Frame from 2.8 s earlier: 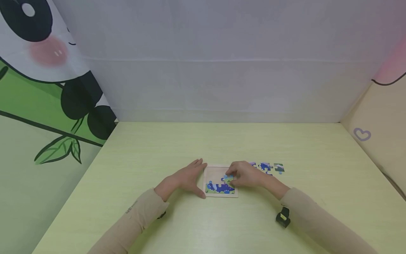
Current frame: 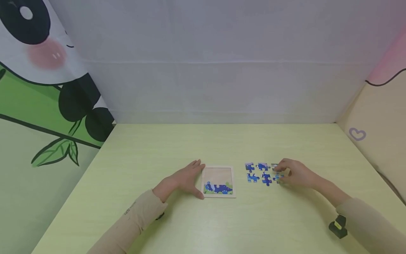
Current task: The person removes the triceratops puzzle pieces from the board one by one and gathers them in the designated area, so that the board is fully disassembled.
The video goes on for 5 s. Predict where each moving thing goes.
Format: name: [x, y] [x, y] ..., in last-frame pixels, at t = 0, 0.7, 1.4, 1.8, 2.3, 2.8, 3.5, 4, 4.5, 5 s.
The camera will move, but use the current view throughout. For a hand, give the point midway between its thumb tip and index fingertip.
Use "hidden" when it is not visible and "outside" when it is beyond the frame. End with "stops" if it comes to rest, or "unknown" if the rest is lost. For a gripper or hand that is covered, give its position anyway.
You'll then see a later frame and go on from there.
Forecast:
green corner puzzle piece with blue patch: [208, 188] [208, 188] [208, 188] [208, 187] [209, 188] [209, 187] [209, 187] [213, 185] [234, 185] [250, 189]
right hand: [270, 174] [228, 174] [205, 185] [204, 187] [204, 187] [204, 187] [204, 183] [209, 179] [231, 179] [245, 184]

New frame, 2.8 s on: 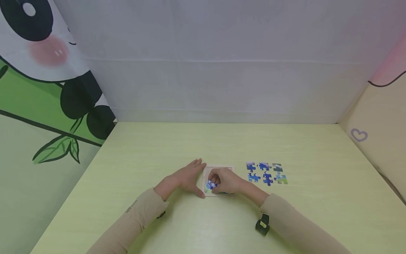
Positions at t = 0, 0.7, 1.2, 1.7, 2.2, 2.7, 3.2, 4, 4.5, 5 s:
green corner puzzle piece with blue patch: [210, 186] [209, 187] [214, 184] [235, 184] [251, 189] [255, 190] stops
right hand: [205, 186] [205, 182] [210, 178] [232, 179] [246, 183] [249, 185] [250, 185] [250, 186] [236, 182] [215, 185]

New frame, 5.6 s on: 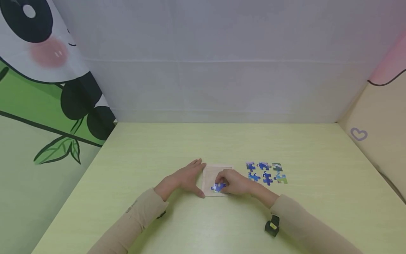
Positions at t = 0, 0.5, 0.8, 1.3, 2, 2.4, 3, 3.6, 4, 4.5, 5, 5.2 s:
dark blue puzzle edge piece: [218, 188] [219, 188] [219, 188] [221, 185] [257, 184] [269, 190] [272, 192] [270, 196] stops
right hand: [212, 187] [212, 186] [213, 185] [217, 182] [253, 181] [264, 187] [265, 189] [262, 183] [248, 178] [226, 182] [223, 187] [223, 187]

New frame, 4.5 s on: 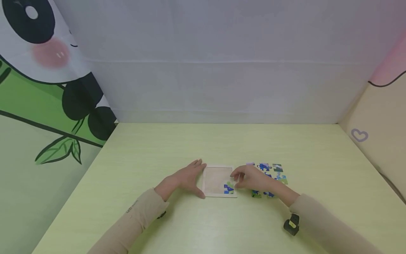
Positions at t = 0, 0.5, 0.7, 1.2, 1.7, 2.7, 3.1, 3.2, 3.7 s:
blue and green corner puzzle piece: [229, 188] [228, 188] [228, 188] [228, 188] [229, 186] [274, 188] [285, 197] [286, 198] hidden
right hand: [227, 183] [224, 187] [224, 187] [223, 186] [224, 183] [268, 185] [278, 191] [278, 192] unknown

